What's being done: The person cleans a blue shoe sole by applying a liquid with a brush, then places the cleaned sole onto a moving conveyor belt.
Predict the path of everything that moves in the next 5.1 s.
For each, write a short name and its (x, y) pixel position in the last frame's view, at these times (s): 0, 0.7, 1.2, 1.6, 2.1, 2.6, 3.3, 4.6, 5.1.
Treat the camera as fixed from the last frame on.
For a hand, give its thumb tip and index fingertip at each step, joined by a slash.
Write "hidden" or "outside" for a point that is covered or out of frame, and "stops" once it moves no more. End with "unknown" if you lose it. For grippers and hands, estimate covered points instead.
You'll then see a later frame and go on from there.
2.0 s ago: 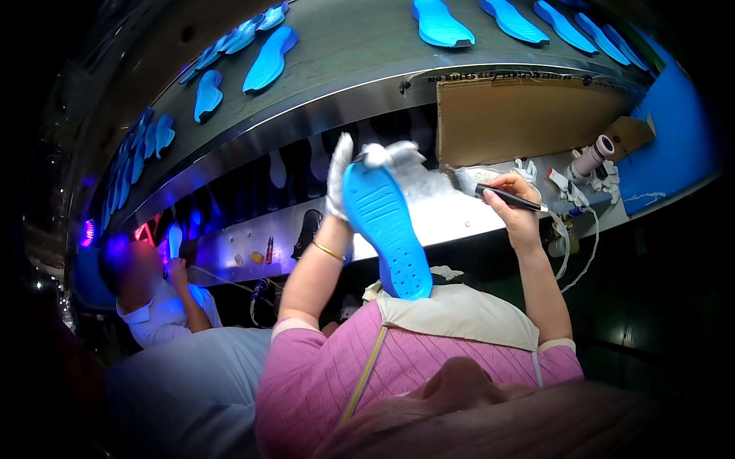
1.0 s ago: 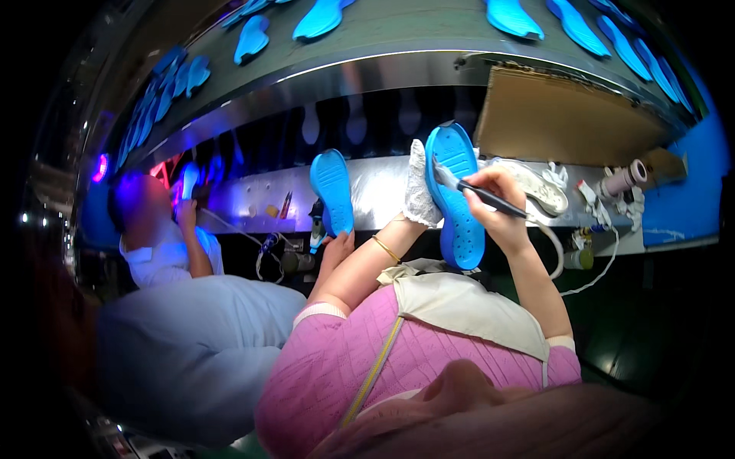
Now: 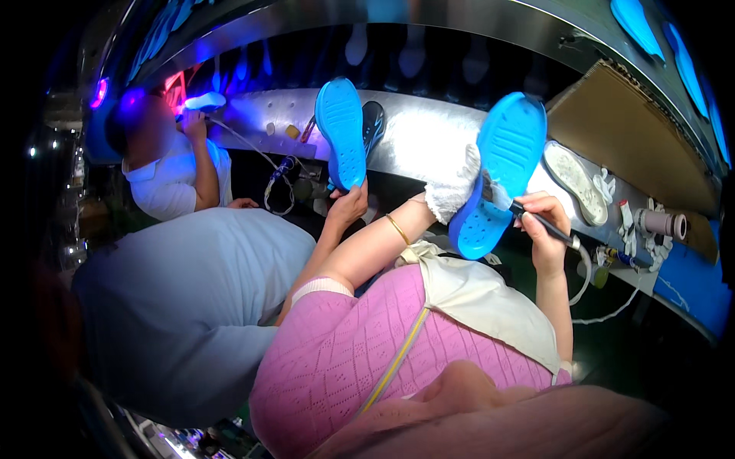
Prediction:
black-handled brush with hose: (537, 220) (548, 209) (553, 201) (544, 194) (567, 181) (587, 199) (546, 209) (542, 211) (533, 214)
blue shoe sole: (500, 174) (485, 74) (520, 73) (544, 111) (524, 122) (488, 124) (508, 136) (530, 91) (542, 97)
left hand: (471, 148)/(501, 161) (409, 77)/(534, 61) (447, 74)/(551, 70) (546, 71)/(555, 98) (551, 86)/(540, 101) (466, 63)/(519, 99) (478, 89)/(526, 105) (467, 90)/(538, 88) (477, 74)/(525, 95)
right hand: (527, 216)/(529, 209) (531, 208)/(538, 196) (537, 202)/(541, 197) (529, 199)/(528, 196) (546, 187)/(548, 189) (572, 189)/(582, 176) (530, 197)/(541, 183) (522, 208)/(526, 202) (518, 214)/(521, 213)

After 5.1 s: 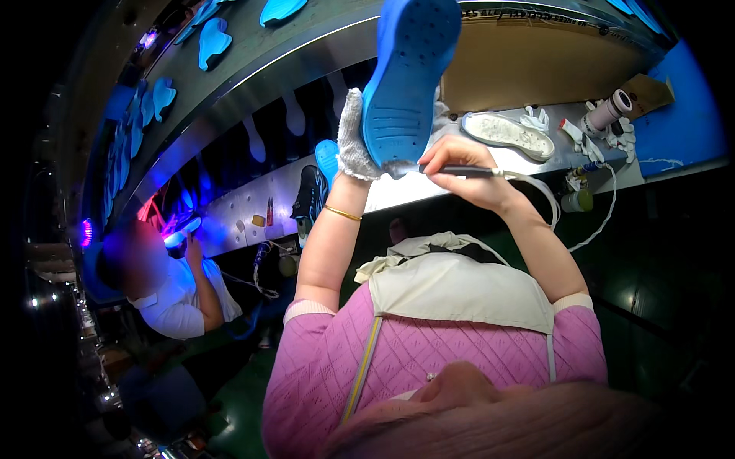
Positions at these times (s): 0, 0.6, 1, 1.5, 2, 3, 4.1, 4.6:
black-handled brush with hose: (448, 170) (447, 165) (481, 155) (484, 162) (456, 169) (479, 140) (527, 140) (460, 133)
blue shoe sole: (404, 80) (446, 103) (452, 130) (422, 83) (423, 90) (418, 102) hidden hidden
left hand: (345, 95)/(395, 88) (409, 78)/(433, 99) (437, 90)/(446, 106) (370, 84)/(435, 80) (373, 94)/(431, 84) (373, 95)/(421, 98) (339, 79)/(357, 70) (313, 213)/(294, 202)
right hand: (436, 178)/(436, 175) (438, 176)/(437, 175) (473, 172)/(471, 169) (458, 171)/(454, 165) (441, 167)/(439, 162) (456, 137)/(452, 128) (509, 137)/(506, 129) (446, 136)/(444, 129)

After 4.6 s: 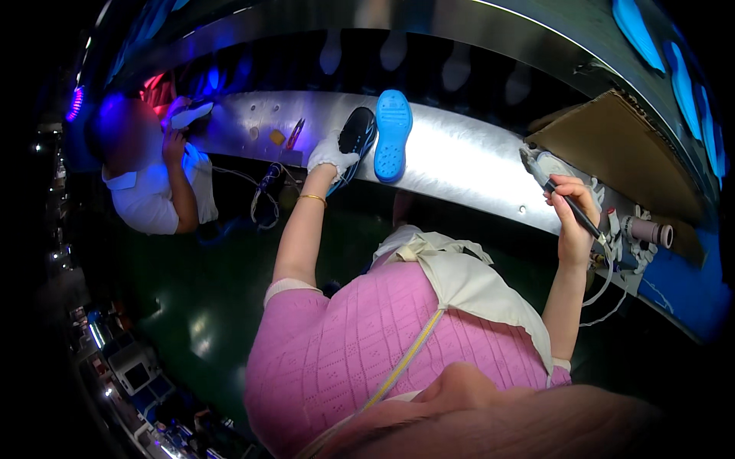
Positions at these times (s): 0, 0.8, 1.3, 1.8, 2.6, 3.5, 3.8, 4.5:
black-handled brush with hose: (568, 204) (549, 203) (556, 242) (545, 237) (552, 238) (588, 242) (583, 230) (575, 219)
black sneaker with blue stripes: (350, 146) (348, 126) (425, 79) (425, 75) hidden hidden hidden hidden
left hand: (354, 158)/(336, 135) (338, 128)/(341, 122) (406, 63)/(427, 59) (443, 76)/(441, 60) (434, 83)/(419, 74) outside outside outside
right hand: (557, 197)/(557, 189) (540, 197)/(540, 192) (548, 235)/(552, 232) (538, 233)/(541, 230) (544, 232)/(547, 229) (582, 233)/(585, 226) (578, 221)/(579, 213) (563, 210)/(566, 203)

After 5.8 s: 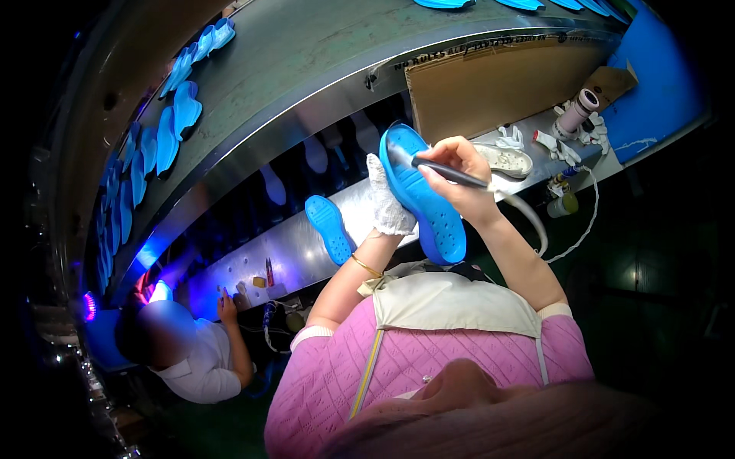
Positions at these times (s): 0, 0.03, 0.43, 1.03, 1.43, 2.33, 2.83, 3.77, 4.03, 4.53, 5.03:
black-handled brush with hose: (442, 171) (446, 170) (440, 191) (457, 201) (422, 203) (454, 211) (462, 193) (486, 170) (471, 197) (461, 219) (470, 217)
blue shoe sole: (423, 196) (421, 195) (407, 196) (413, 187) (359, 179) (423, 147) (426, 155) (434, 190) (429, 184) (406, 164) (418, 146)
left hand: (365, 154)/(405, 143) (363, 153)/(405, 141) (354, 147)/(406, 140) (372, 189)/(410, 177) (315, 199)/(364, 167) (401, 138)/(419, 131) (430, 124)/(437, 137) (406, 170)/(446, 168) (394, 157)/(434, 154) (370, 144)/(417, 134) (373, 158)/(425, 137)
right hand: (429, 166)/(438, 151) (430, 166)/(439, 151) (427, 198)/(429, 186) (444, 209)/(444, 201) (413, 213)/(413, 206) (442, 225)/(439, 219) (453, 207)/(453, 203) (467, 173)/(474, 165) (456, 198)/(462, 184) (444, 226)/(448, 214) (453, 219)/(458, 209)

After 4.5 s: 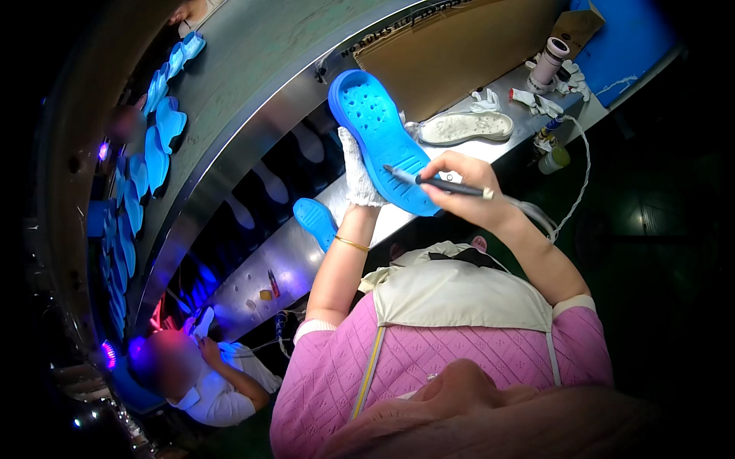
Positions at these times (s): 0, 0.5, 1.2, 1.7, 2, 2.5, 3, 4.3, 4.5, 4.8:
black-handled brush with hose: (442, 184) (450, 179) (439, 182) (427, 181) (437, 170) (461, 157) (435, 185) (493, 112) (482, 136) (446, 149)
blue shoe sole: (382, 143) (389, 122) (369, 103) (409, 117) (421, 144) (413, 121) (398, 122) outside outside outside
blue shoe sole: (318, 225) (318, 225) (318, 225) (318, 225) (318, 225) (318, 225) (318, 225) (318, 225) (318, 225) (313, 240)
left hand: (338, 130)/(385, 111) (341, 141)/(391, 110) (314, 127)/(378, 95) (355, 102)/(391, 111) (395, 116)/(412, 128) (366, 108)/(411, 115) (352, 130)/(402, 116) outside (315, 125)/(334, 120) (320, 232)/(301, 233)
right hand: (425, 194)/(427, 181) (432, 184)/(436, 173) (426, 192)/(426, 185) (419, 195)/(416, 193) (430, 192)/(422, 191) (444, 170)/(443, 165) (416, 189)/(413, 181) (475, 113)/(475, 104) (464, 136)/(464, 128) (433, 156)/(430, 147)

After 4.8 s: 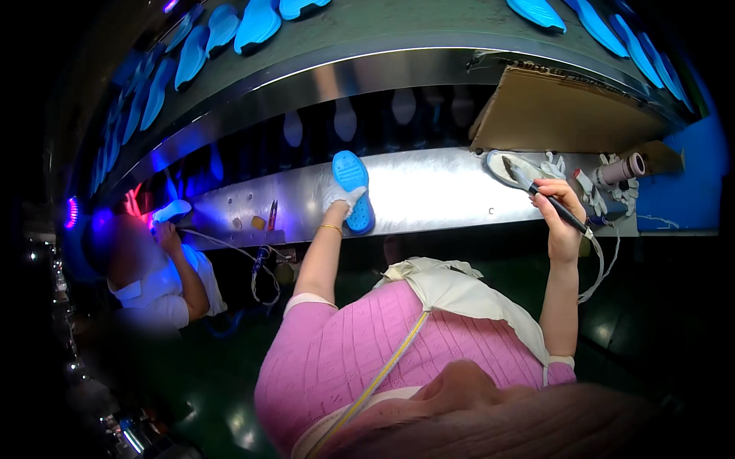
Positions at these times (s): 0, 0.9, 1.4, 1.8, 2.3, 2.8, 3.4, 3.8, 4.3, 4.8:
black-handled brush with hose: (551, 201) (537, 193) (508, 217) (508, 235) (505, 248) (499, 247) (517, 234) (504, 218) (514, 218) (530, 201)
blue shoe sole: (353, 192) (489, 209) (488, 213) (474, 216) (468, 196) (457, 151) (504, 176) (483, 175) (466, 168) (463, 206)
left hand: (363, 188)/(341, 178) (414, 136)/(491, 142) (432, 142)/(478, 154) (432, 136)/(480, 158) (427, 170)/(468, 174) (374, 138)/(481, 121) (462, 150)/(502, 140) (489, 128)/(495, 145) (465, 122)/(474, 131) (432, 168)/(469, 170)
right hand: (538, 199)/(541, 191) (522, 185)/(530, 177) (497, 209)/(505, 200) (486, 234)/(490, 225) (492, 245)/(495, 239) (490, 243)/(492, 237) (495, 244)/(496, 237) (486, 230)/(487, 225) (501, 225)/(505, 223) (508, 197)/(515, 189)

